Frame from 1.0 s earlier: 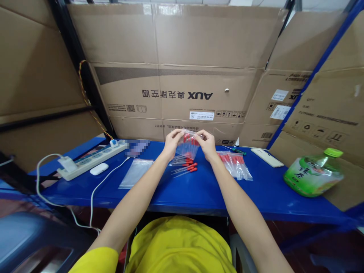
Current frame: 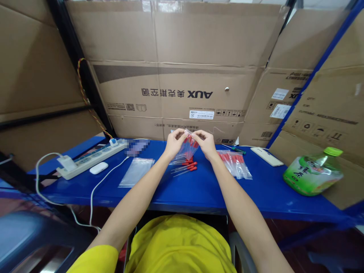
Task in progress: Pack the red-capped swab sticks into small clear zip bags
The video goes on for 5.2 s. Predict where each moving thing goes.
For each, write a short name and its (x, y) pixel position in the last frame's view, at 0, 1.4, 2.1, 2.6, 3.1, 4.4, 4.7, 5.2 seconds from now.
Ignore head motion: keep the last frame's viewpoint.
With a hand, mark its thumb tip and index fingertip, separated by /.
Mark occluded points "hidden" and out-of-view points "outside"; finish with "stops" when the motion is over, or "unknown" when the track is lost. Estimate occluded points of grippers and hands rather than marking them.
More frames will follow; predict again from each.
right hand: (191, 134)/(192, 137) (190, 135)/(191, 139) (190, 136)/(191, 134) (192, 135)/(192, 136) (188, 138)/(190, 140) stops

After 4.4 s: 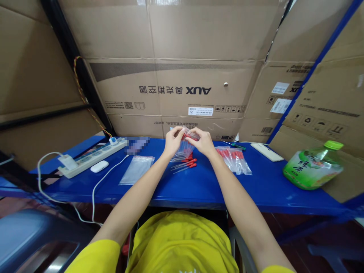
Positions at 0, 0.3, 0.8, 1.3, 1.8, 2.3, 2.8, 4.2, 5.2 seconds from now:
right hand: (186, 139)/(188, 135) (187, 136)/(188, 137) (187, 137)/(187, 136) (189, 135)/(190, 135) (189, 134)/(190, 135) (189, 133)/(190, 136) (189, 132)/(191, 135) stops

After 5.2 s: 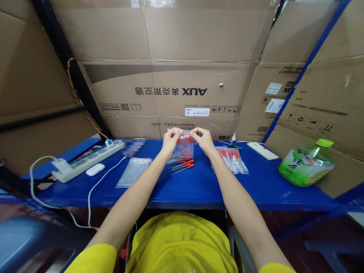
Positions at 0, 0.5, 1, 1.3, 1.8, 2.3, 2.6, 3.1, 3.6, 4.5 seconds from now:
clear zip bag of red-capped sticks: (183, 143) (182, 143) (196, 143) (216, 157) (220, 160) stops
small clear zip bag: (133, 172) (133, 172) (133, 172) (133, 172) (133, 172) (133, 172) (133, 172) (139, 171) (159, 146) (179, 130)
red-capped swab stick: hidden hidden hidden hidden (182, 151) (183, 141) (183, 138) (182, 141) (181, 151) hidden
left hand: (184, 130)/(182, 133) (184, 130)/(184, 136) (185, 133)/(187, 141) (194, 159)/(192, 158) (193, 152)/(191, 153) (187, 137)/(183, 140) (178, 133)/(177, 136) (145, 159)/(145, 159) (159, 132)/(159, 133) (183, 134)/(180, 130)
right hand: (188, 132)/(191, 136) (187, 134)/(191, 138) (198, 128)/(199, 132) (211, 141)/(210, 143) (197, 135)/(195, 136) (181, 143)/(181, 135) (182, 139)/(182, 137) (181, 144)/(183, 142) (182, 154)/(182, 151) (184, 140)/(186, 141)

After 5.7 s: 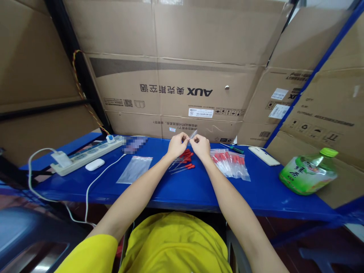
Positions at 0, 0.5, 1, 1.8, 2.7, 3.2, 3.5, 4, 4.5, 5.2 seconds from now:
small clear zip bag: (192, 135) (195, 134) (193, 135) (196, 136) (197, 130) (177, 137) (175, 138) (163, 137) (162, 137) (167, 138)
red-capped swab stick: hidden hidden hidden hidden hidden hidden hidden (182, 153) (184, 145) (178, 140)
left hand: (188, 139)/(188, 140) (187, 139)/(188, 140) (180, 137)/(182, 138) (191, 140)/(194, 138) (192, 135)/(190, 133) (175, 125)/(181, 128) (175, 127)/(178, 131) (161, 127)/(167, 130) (156, 127)/(162, 129) (169, 128)/(174, 131)
right hand: (191, 139)/(192, 143) (189, 138)/(192, 143) (189, 141)/(189, 146) (194, 137)/(192, 138) (201, 134)/(202, 130) (182, 142)/(186, 140) (187, 141)/(188, 139) (188, 156)/(189, 154) (192, 145)/(194, 144) (182, 142)/(182, 142)

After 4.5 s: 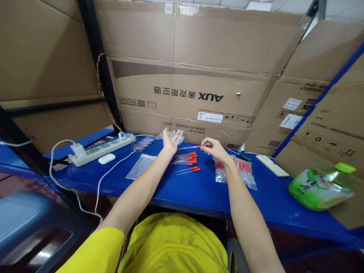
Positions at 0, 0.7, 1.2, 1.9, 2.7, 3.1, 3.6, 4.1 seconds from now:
small clear zip bag: (172, 137) (178, 139) (178, 139) (172, 137) (174, 137) (179, 138) (181, 138) (177, 137)
red-capped swab stick: (192, 147) (187, 142) (183, 141) (174, 139) hidden hidden hidden hidden
red-capped swab stick: hidden hidden hidden (187, 154) (184, 143) (183, 141) (183, 141) (178, 139)
left hand: (166, 128)/(172, 130) (178, 130)/(183, 132) (181, 130)/(183, 133) (169, 129)/(171, 130) (173, 129)/(175, 131) (182, 132)/(184, 134) (184, 132)/(185, 133) (177, 131)/(178, 132)
right hand: (200, 148)/(202, 147) (190, 144)/(190, 144) (189, 145)/(188, 145) (192, 154)/(191, 155) (189, 146)/(188, 145) (188, 147)/(186, 146) stops

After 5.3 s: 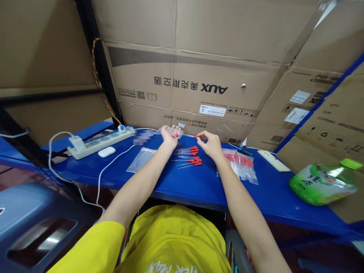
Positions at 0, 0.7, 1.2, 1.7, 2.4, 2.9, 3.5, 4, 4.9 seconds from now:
small clear zip bag: (171, 132) (182, 135) (183, 134) (176, 135) (174, 133) (169, 130) (178, 134) stops
red-capped swab stick: (193, 136) (189, 137) (185, 137) hidden hidden hidden hidden hidden hidden
red-capped swab stick: hidden hidden hidden hidden (185, 157) (192, 141) (188, 140) (188, 140) (184, 137)
left hand: (168, 125)/(170, 125) (186, 129)/(188, 128) (186, 129)/(188, 126) (177, 129)/(179, 128) (174, 127)/(175, 126) (168, 124)/(168, 124) (179, 127)/(181, 126) stops
right hand: (198, 139)/(197, 138) (195, 139)/(192, 138) (195, 137)/(198, 139) (192, 158)/(192, 159) (187, 160)/(186, 160) (196, 145)/(195, 145) (188, 143)/(186, 140) (187, 141)/(194, 141) (187, 141)/(188, 139)

